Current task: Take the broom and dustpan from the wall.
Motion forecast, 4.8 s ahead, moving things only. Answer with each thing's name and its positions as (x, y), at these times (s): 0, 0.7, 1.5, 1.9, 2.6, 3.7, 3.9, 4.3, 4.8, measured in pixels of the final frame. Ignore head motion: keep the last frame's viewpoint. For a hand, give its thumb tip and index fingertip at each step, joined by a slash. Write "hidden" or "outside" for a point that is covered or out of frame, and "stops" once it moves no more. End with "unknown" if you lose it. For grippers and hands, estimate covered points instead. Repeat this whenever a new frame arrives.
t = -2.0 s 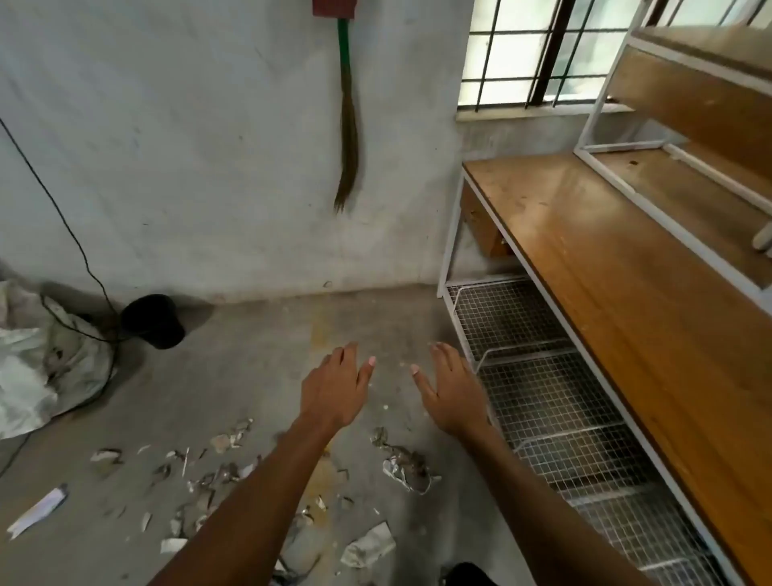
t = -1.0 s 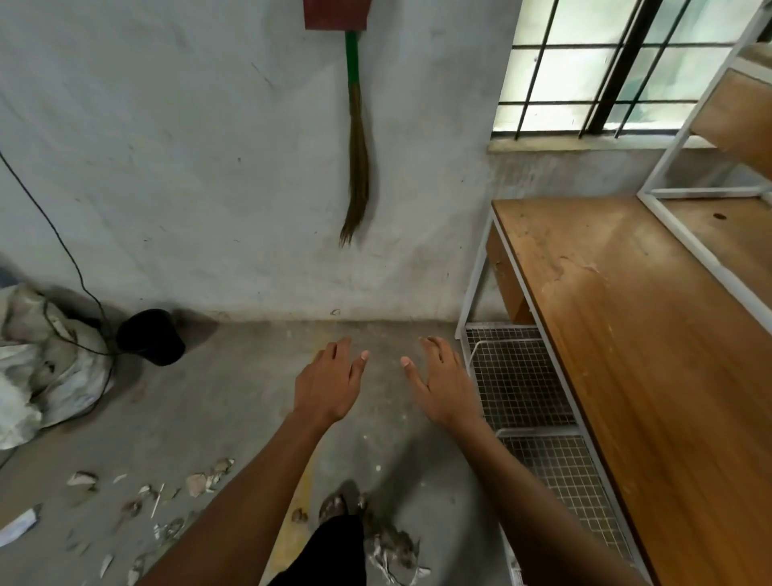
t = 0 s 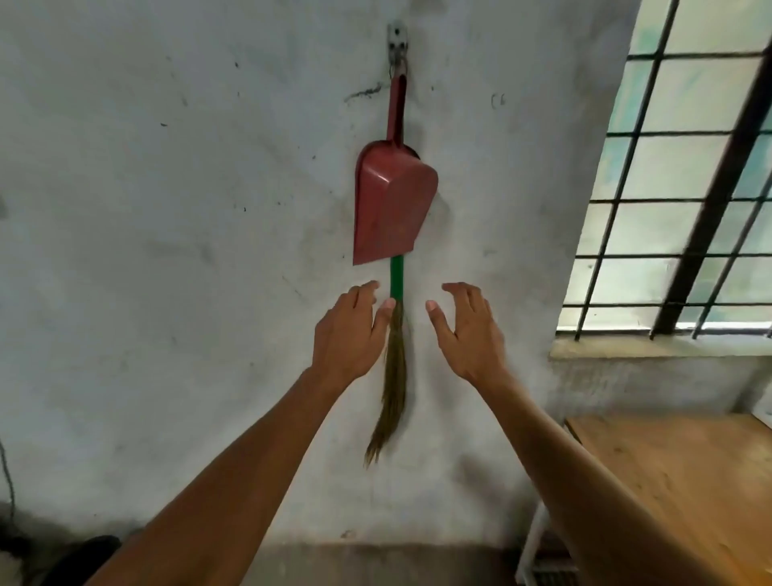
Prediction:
red plastic dustpan: (392, 196) (390, 199) (456, 95) (429, 71) (469, 74) (494, 95) (493, 96) (456, 133) (345, 247)
grass broom with green handle: (397, 304) (397, 304) (397, 304) (397, 304) (397, 304) (398, 295) (405, 264) (381, 264) (268, 400)
left hand: (392, 298)/(377, 283) (374, 153)/(373, 161) (406, 89)/(419, 73) (388, 117)/(404, 97) (413, 171)/(408, 149) (382, 283)/(389, 273) (389, 260)/(396, 244) (387, 263)/(368, 256) (279, 397)/(261, 418)
right hand: (434, 301)/(446, 286) (432, 153)/(434, 154) (498, 79)/(439, 147) (535, 86)/(442, 127) (477, 125)/(458, 144) (507, 146)/(478, 164) (502, 147)/(472, 163) (472, 185)/(444, 202) (372, 290)/(353, 310)

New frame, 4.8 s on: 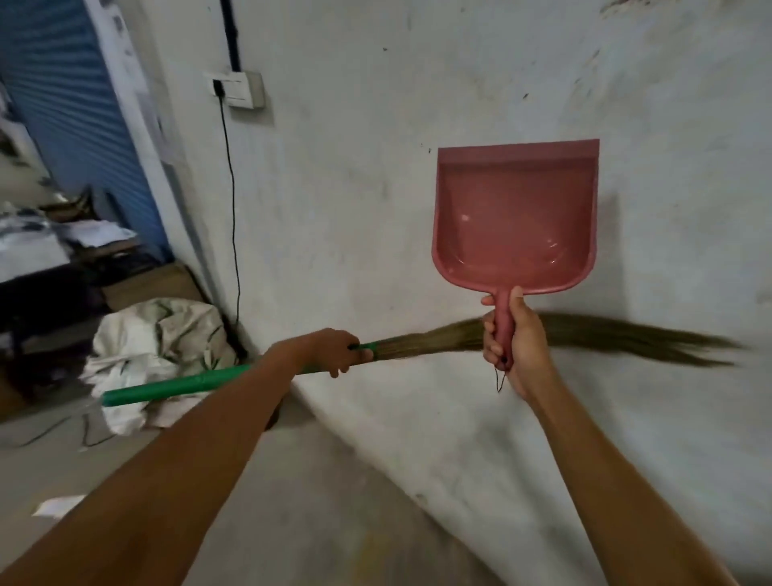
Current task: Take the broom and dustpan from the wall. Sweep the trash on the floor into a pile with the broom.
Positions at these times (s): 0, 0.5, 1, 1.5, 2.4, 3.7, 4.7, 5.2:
red plastic dustpan: (515, 224) (371, 282) (320, 314) (324, 319) (330, 429) (294, 481) (252, 555) (276, 551)
grass broom with green handle: (369, 352) (262, 393) (208, 465) (270, 486) (346, 539) (322, 566) outside outside
left hand: (373, 355)/(353, 365) (255, 391)/(243, 417) (200, 452)/(194, 484) (279, 467)/(273, 486) (348, 539)/(334, 535) (333, 570)/(311, 571) outside outside
right hand: (516, 288)/(482, 302) (378, 324)/(360, 343) (326, 346)/(316, 366) (339, 342)/(337, 361) (341, 448)/(342, 462) (313, 498)/(311, 512) (277, 565)/(275, 581) (300, 561)/(299, 577)

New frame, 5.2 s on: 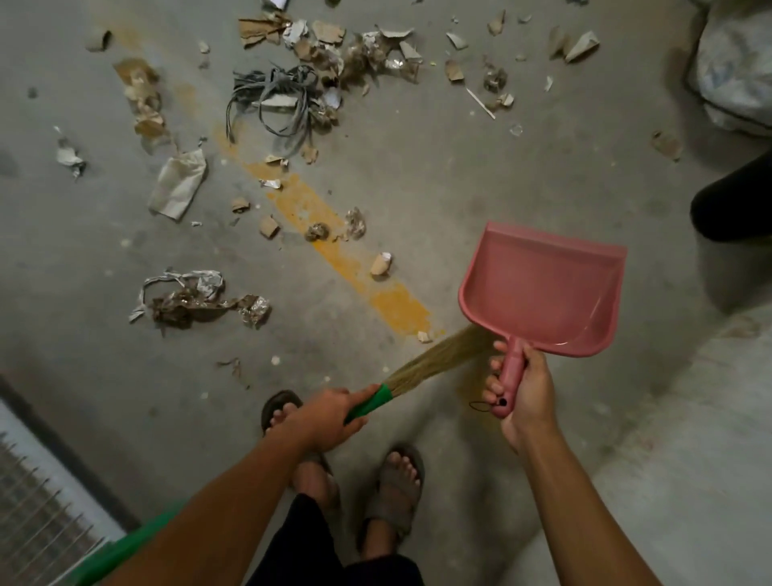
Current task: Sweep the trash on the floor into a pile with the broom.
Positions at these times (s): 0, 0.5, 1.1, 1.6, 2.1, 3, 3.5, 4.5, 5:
red plastic dustpan: (543, 294) (466, 284) (390, 216) (383, 229) (327, 184) (284, 84) (297, 172) (409, 102) (452, 98)
grass broom with green handle: (385, 394) (294, 240) (245, 197) (233, 301) (177, 160) (189, 314) (295, 354) (334, 278) (377, 158)
paper, cardboard and cord scraps: (308, 79) (308, 79) (263, 56) (233, 65) (251, 28) (287, 52) (287, 52) (287, 52) (292, 57)
left hand: (365, 417)/(376, 379) (288, 254)/(286, 232) (247, 225)/(230, 194) (232, 320)/(225, 294) (182, 188)/(163, 155) (224, 316)/(184, 330) (317, 350)/(306, 363) (363, 284)/(327, 291) (398, 176)/(366, 163)
right hand: (521, 343)/(496, 344) (451, 329)/(429, 333) (382, 271)/(361, 280) (377, 286)/(358, 294) (323, 244)/(305, 257) (329, 141)/(317, 168) (342, 208)/(337, 235) (436, 160)/(418, 182) (475, 156)/(457, 177)

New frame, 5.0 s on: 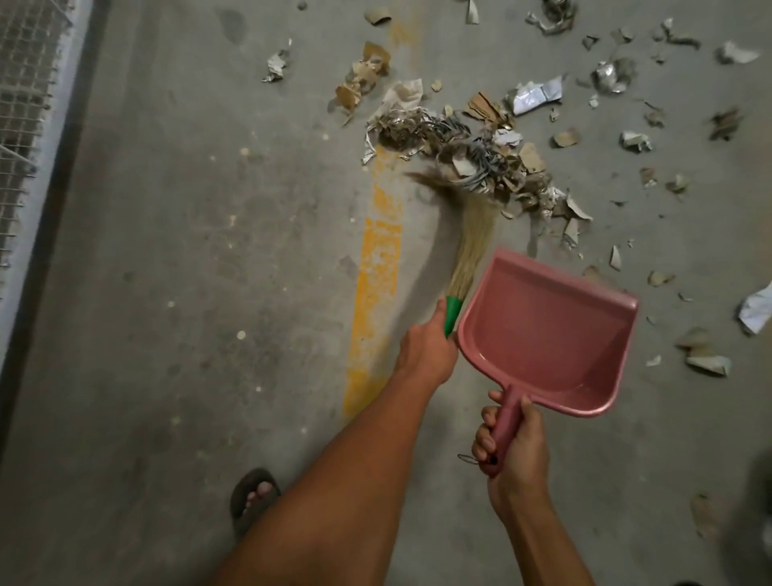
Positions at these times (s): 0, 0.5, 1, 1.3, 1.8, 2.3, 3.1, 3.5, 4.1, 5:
red plastic dustpan: (548, 338) (477, 301) (256, 295) (277, 280) (283, 232) (310, 150) (426, 169) (504, 226) (573, 287) (506, 222)
grass broom with green handle: (454, 302) (328, 330) (129, 375) (137, 302) (161, 229) (199, 169) (294, 161) (390, 181) (432, 218) (383, 142)
paper, cardboard and cord scraps: (482, 157) (470, 151) (470, 151) (470, 151) (470, 151) (470, 151) (469, 126) (480, 146) (541, 159) (534, 135)
left hand: (453, 333)/(443, 296) (334, 373)/(309, 334) (161, 381)/(141, 393) (165, 326)/(155, 325) (174, 278)/(161, 264) (216, 202)/(218, 202) (274, 201)/(268, 178) (380, 210)/(374, 194) (400, 256)/(404, 223) (366, 173)/(360, 155)
right hand: (519, 397)/(489, 395) (457, 371)/(427, 374) (269, 371)/(245, 390) (288, 345)/(264, 365) (288, 296)/(266, 314) (315, 210)/(292, 223) (403, 223)/(379, 225) (477, 277)/(452, 276) (536, 341)/(506, 334) (470, 278)/(440, 275)

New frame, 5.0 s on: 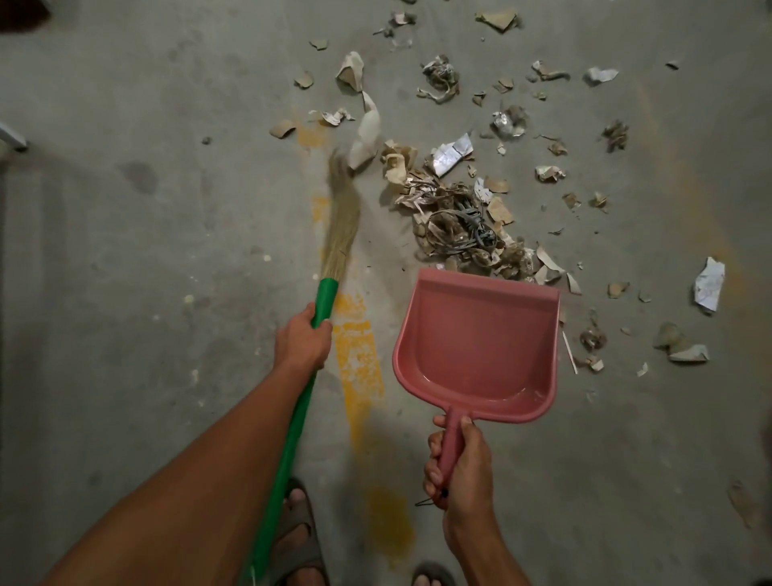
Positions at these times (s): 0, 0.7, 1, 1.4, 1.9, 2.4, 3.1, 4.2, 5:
red plastic dustpan: (478, 349) (387, 278) (353, 233) (365, 171) (387, 161) (376, 149) (338, 113) (423, 142) (404, 131)
grass broom with green handle: (329, 283) (280, 238) (204, 193) (224, 180) (334, 181) (286, 148) (193, 128) (371, 160) (331, 166)
paper, cardboard and cord scraps: (464, 217) (464, 217) (464, 217) (464, 217) (473, 178) (456, 168) (456, 168) (499, 161) (491, 158)
left hand: (323, 320)/(311, 299) (265, 289)/(263, 285) (222, 245)/(208, 241) (230, 205)/(226, 213) (313, 211)/(311, 198) (275, 199)/(269, 183) (206, 155)/(213, 163) (344, 178)/(355, 159) (303, 190)/(303, 176)
right hand: (463, 421)/(432, 423) (372, 342)/(345, 351) (343, 293)/(317, 305) (360, 219)/(339, 227) (379, 205)/(359, 212) (368, 197)/(346, 208) (336, 156)/(317, 165) (402, 178)/(380, 183) (375, 164)/(354, 165)

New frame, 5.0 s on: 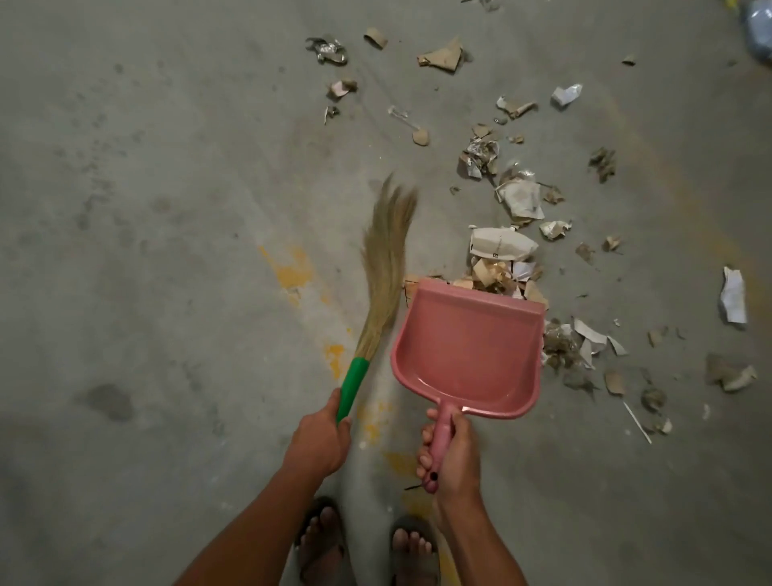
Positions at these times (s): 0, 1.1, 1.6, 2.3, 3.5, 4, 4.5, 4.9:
red plastic dustpan: (468, 352) (554, 348) (434, 180) (458, 121) (573, 289) (603, 302) (607, 298) (611, 287)
grass broom with green handle: (361, 361) (405, 312) (268, 147) (321, 104) (444, 241) (438, 235) (438, 211) (434, 193)
paper, cardboard and cord scraps: (513, 280) (513, 280) (513, 280) (513, 280) (502, 259) (513, 258) (525, 238) (530, 229)
left hand: (345, 414)/(332, 383) (386, 398)/(370, 363) (279, 213)/(278, 219) (313, 137)/(304, 143) (383, 254)/(399, 234) (364, 246)/(386, 221) (367, 232)/(379, 206) (399, 223)/(390, 216)
right hand: (453, 411)/(426, 415) (526, 408)/(497, 415) (421, 241)/(396, 252) (448, 160)/(426, 168) (524, 313)/(502, 303) (544, 328)/(518, 319) (549, 321)/(521, 312) (550, 313)/(524, 305)

